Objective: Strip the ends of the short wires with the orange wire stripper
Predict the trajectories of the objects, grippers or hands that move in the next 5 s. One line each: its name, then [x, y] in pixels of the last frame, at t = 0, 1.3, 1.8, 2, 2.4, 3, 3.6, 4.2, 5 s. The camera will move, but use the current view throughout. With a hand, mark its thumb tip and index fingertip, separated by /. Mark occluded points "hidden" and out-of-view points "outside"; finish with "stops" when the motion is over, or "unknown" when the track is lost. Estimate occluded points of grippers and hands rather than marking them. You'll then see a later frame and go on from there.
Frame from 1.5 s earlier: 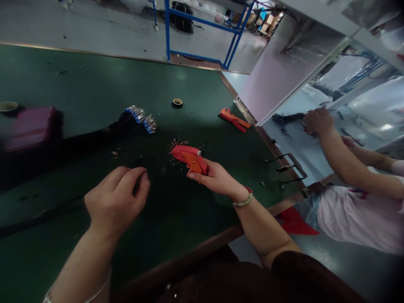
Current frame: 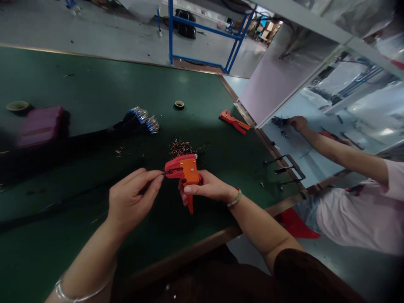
orange and red wire stripper: [187, 172] [188, 178] [185, 179] [186, 180] [184, 186] [184, 184] [186, 186] [185, 184] [185, 182]
thin black wire: [163, 173] [164, 180] [161, 181] [162, 180] [160, 184] stops
left hand: [160, 177]/[163, 175] [162, 183]/[167, 184] [161, 186]/[162, 183] [168, 188]/[166, 184] [174, 191]/[168, 194] [175, 188]/[172, 193] [175, 190]/[174, 194] [176, 189]/[175, 190] [173, 188]/[173, 181]
right hand: [183, 192]/[181, 191] [182, 196]/[189, 201] [173, 201]/[184, 203] [173, 201]/[183, 204] [171, 205]/[182, 207] [171, 208]/[182, 209] [177, 213]/[182, 211] [190, 221]/[176, 213] [178, 212]/[176, 209]

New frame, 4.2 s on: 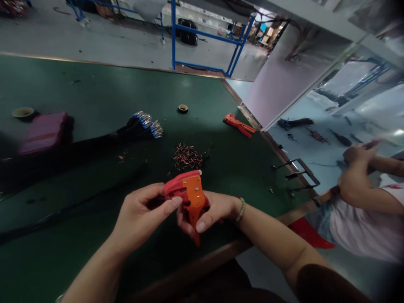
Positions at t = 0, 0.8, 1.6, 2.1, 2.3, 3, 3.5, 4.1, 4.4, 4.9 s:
orange and red wire stripper: [191, 193] [191, 190] [194, 188] [192, 187] [191, 189] [195, 183] [192, 183] [205, 169] [213, 166] [231, 152]
thin black wire: [162, 194] [163, 194] [166, 187] [165, 188] [165, 189] [164, 183] [163, 182] [177, 189] [183, 191] [158, 177]
left hand: [181, 199]/[180, 200] [178, 198]/[177, 189] [163, 189]/[165, 192] [164, 191]/[166, 196] [163, 192]/[165, 197] [163, 190]/[162, 183] [159, 185]/[160, 183] [174, 192]/[175, 192] [182, 194]/[183, 197] [152, 179]/[151, 178]
right hand: [198, 236]/[181, 225] [184, 224]/[181, 220] [188, 221]/[188, 220] [184, 216]/[189, 218] [183, 217]/[188, 218] [183, 210]/[188, 207] [183, 205]/[189, 210] [185, 193]/[190, 183] [189, 188]/[195, 180] [213, 155]/[214, 157]

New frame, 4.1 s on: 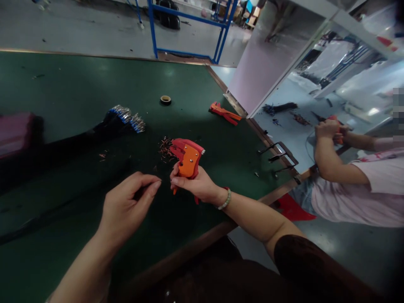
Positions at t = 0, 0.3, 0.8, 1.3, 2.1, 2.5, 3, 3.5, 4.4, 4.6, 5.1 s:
orange and red wire stripper: [189, 159] [196, 155] [213, 140] [178, 164] [178, 155] [173, 165] [171, 169] [172, 170] [175, 166] [184, 155] [176, 161]
thin black wire: [161, 180] [168, 182] [141, 171] [135, 168] [152, 173] [157, 176] [162, 177] [163, 180] [168, 183] [164, 177] [112, 162]
left hand: [158, 183]/[160, 184] [166, 184]/[168, 188] [134, 173]/[134, 172] [131, 172]/[132, 173] [146, 177]/[150, 178] [154, 180]/[158, 179] [160, 184]/[161, 180] [162, 186]/[162, 185] [164, 186]/[164, 185] [160, 183]/[161, 178] [110, 175]/[111, 165]
right hand: [169, 183]/[175, 174] [173, 178]/[180, 170] [195, 144]/[197, 147] [176, 182]/[171, 174] [175, 181]/[169, 168] [169, 195]/[162, 181] [165, 200]/[165, 188] [160, 201]/[166, 188] [162, 191]/[175, 186] [173, 177]/[177, 176] [175, 177]/[172, 173]

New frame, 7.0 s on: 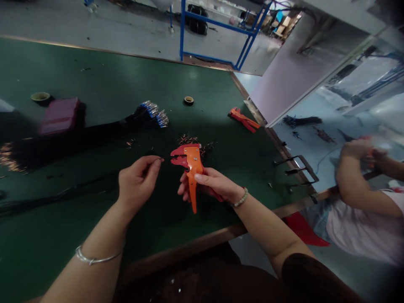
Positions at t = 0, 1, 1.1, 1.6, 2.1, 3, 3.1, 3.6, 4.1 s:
thin black wire: [162, 159] [169, 164] [169, 164] [168, 166] [168, 166] [168, 161] [168, 160] [164, 160] [169, 164]
left hand: [159, 162]/[162, 160] [166, 168]/[169, 169] [167, 169]/[169, 169] [166, 169]/[169, 170] [166, 170]/[169, 169] [164, 166]/[168, 163] [164, 165]/[167, 162] [160, 163]/[163, 161] [166, 168]/[170, 167]
right hand: [194, 177]/[184, 182] [191, 185]/[185, 188] [190, 184]/[185, 189] [185, 184]/[189, 192] [184, 183]/[189, 189] [187, 175]/[195, 182] [188, 178]/[192, 182] [190, 188]/[184, 183] [189, 188]/[184, 187]

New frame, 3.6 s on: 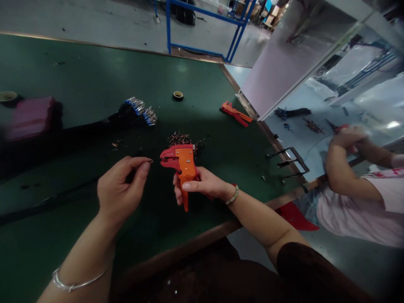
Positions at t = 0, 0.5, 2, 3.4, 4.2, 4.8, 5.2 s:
orange and red wire stripper: [184, 165] [184, 166] [184, 165] [193, 154] [195, 153] [197, 151] [208, 142]
thin black wire: [153, 161] [158, 165] [158, 165] [176, 176] [177, 176] [174, 175] [147, 159]
left hand: [148, 165]/[151, 162] [155, 170]/[159, 167] [155, 170]/[158, 169] [172, 179]/[175, 178] [172, 179]/[176, 180] [171, 179]/[174, 180] [146, 164]/[147, 162]
right hand: [181, 189]/[175, 184] [180, 189]/[176, 187] [173, 184]/[185, 185] [178, 179]/[181, 171] [180, 177]/[183, 171] [183, 175]/[185, 167] [192, 164]/[194, 157]

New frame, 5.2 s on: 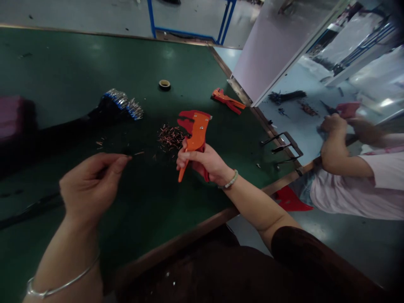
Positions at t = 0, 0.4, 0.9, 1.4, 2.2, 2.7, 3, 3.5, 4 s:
orange and red wire stripper: [196, 133] [208, 123] [175, 151] [171, 145] [168, 152] [170, 153] [171, 155] stops
thin black wire: [132, 156] [152, 162] [144, 158] [146, 158] [158, 165] [161, 166] [162, 167] [163, 170] [164, 170]
left hand: [131, 161]/[133, 158] [150, 166]/[151, 165] [140, 161]/[143, 162] [142, 163]/[144, 162] [153, 168]/[157, 166] [159, 175]/[162, 170] [160, 175]/[162, 174] [161, 175]/[162, 178] [162, 173]/[163, 178]
right hand: [180, 157]/[184, 149] [188, 139]/[194, 132] [173, 174]/[169, 163] [173, 164]/[170, 160] [172, 163]/[159, 173] [172, 166]/[160, 173] [170, 170]/[161, 175] [164, 174]/[170, 181] [161, 175]/[172, 181]

